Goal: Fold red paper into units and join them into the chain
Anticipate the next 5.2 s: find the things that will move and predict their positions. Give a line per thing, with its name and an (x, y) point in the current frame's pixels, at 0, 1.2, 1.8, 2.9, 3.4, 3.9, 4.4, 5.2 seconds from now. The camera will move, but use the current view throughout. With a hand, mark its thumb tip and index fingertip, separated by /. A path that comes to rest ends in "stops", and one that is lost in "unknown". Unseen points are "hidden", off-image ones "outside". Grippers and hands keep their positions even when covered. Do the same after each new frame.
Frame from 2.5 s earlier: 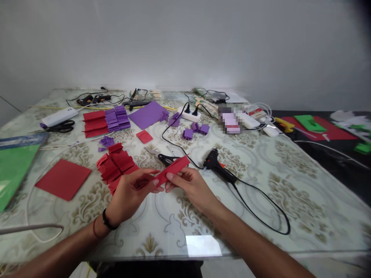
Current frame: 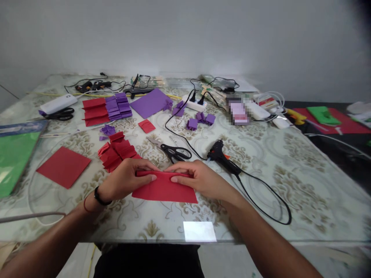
red folded paper piece: (165, 188) (160, 194) (159, 188) (161, 179) (164, 187) (164, 194) (151, 176) (169, 185)
left hand: (157, 177)/(161, 174) (159, 180)/(159, 184) (157, 174)/(159, 176) (153, 167)/(155, 167) (156, 174)/(160, 172) (159, 177)/(162, 179) (148, 164)/(147, 166) (155, 168)/(154, 170)
right hand: (169, 178)/(162, 173) (164, 180)/(162, 184) (168, 174)/(169, 180) (173, 168)/(171, 171) (168, 173)/(166, 177) (166, 178)/(164, 181) (185, 160)/(186, 165) (174, 170)/(171, 176)

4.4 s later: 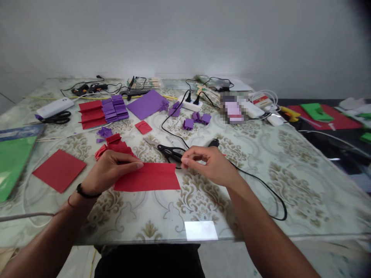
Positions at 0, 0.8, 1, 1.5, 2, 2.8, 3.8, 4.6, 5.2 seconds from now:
red folded paper piece: (147, 177) (165, 185) (166, 184) (159, 170) (161, 191) (157, 168) (158, 169) (156, 172) (158, 198)
left hand: (144, 165)/(144, 167) (151, 169)/(150, 171) (147, 167)/(146, 170) (148, 164)/(146, 166) (157, 182)/(156, 180) (151, 166)/(151, 164) (153, 169)/(157, 162) (151, 163)/(148, 155) (164, 181)/(154, 195)
right hand: (181, 160)/(182, 165) (170, 170)/(167, 176) (172, 170)/(170, 174) (184, 153)/(172, 148) (180, 182)/(170, 189) (169, 168)/(169, 169) (168, 166)/(164, 160) (165, 176)/(164, 171) (161, 173)/(167, 180)

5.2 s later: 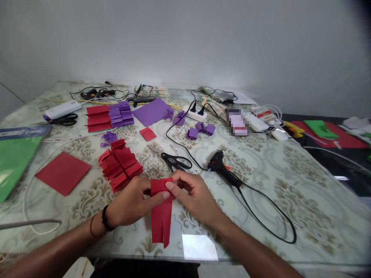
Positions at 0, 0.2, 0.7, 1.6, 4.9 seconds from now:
red folded paper piece: (162, 210) (163, 213) (164, 215) (155, 178) (160, 201)
left hand: (169, 193)/(157, 206) (168, 190)/(155, 206) (169, 194)/(156, 207) (160, 176)/(152, 188) (168, 190)/(167, 196)
right hand: (165, 183)/(172, 191) (166, 183)/(174, 194) (165, 183)/(179, 195) (158, 192)/(172, 201) (162, 187)/(175, 203)

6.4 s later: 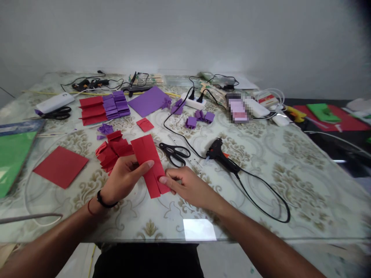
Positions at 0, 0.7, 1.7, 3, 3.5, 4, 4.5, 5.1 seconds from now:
red folded paper piece: (150, 165) (159, 177) (144, 164) (170, 161) (155, 181) (156, 183) (155, 184) (154, 181)
right hand: (156, 178)/(176, 189) (165, 171)/(168, 178) (184, 164)/(188, 170) (173, 152)/(174, 157) (160, 171)/(164, 175) (158, 161)/(159, 158) (158, 166)/(158, 163) (157, 166)/(158, 167)

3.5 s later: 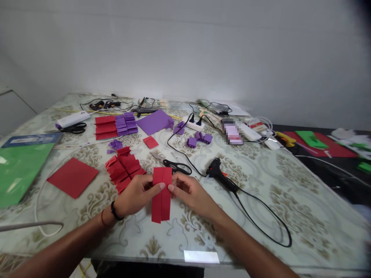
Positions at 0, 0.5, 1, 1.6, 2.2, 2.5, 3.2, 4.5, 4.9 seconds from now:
red folded paper piece: (162, 194) (163, 196) (161, 197) (160, 194) (158, 193) (155, 182) (157, 180) (161, 192) (158, 189)
left hand: (166, 183)/(169, 191) (160, 176)/(159, 177) (162, 183)/(165, 181) (164, 185)/(157, 193) (159, 178)/(157, 180) (157, 174)/(154, 172) (159, 180)/(152, 175) (162, 187)/(163, 191) (162, 187)/(143, 192)
right hand: (167, 185)/(170, 189) (165, 176)/(165, 173) (165, 180)/(164, 177) (163, 180)/(164, 181) (162, 181)/(163, 187) (166, 182)/(161, 172) (162, 187)/(164, 191) (164, 182)/(163, 187) (162, 184)/(164, 191)

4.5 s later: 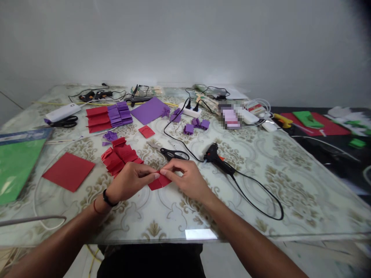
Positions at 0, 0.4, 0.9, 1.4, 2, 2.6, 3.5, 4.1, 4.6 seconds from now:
red folded paper piece: (158, 180) (155, 177) (155, 172) (156, 173) (157, 175) (155, 168) (162, 160) (161, 161) (161, 165)
left hand: (159, 175)/(160, 179) (159, 175)/(140, 181) (158, 169)/(143, 179) (157, 169)/(147, 180) (156, 166)/(140, 179) (154, 161)/(156, 158) (160, 178)/(162, 170) (157, 173)/(160, 165) (155, 173)/(158, 173)
right hand: (160, 170)/(160, 175) (159, 172)/(161, 179) (157, 174)/(166, 181) (159, 174)/(168, 183) (164, 167)/(170, 179) (166, 174)/(159, 172) (166, 174)/(166, 169) (167, 168)/(166, 168) (168, 168)/(169, 170)

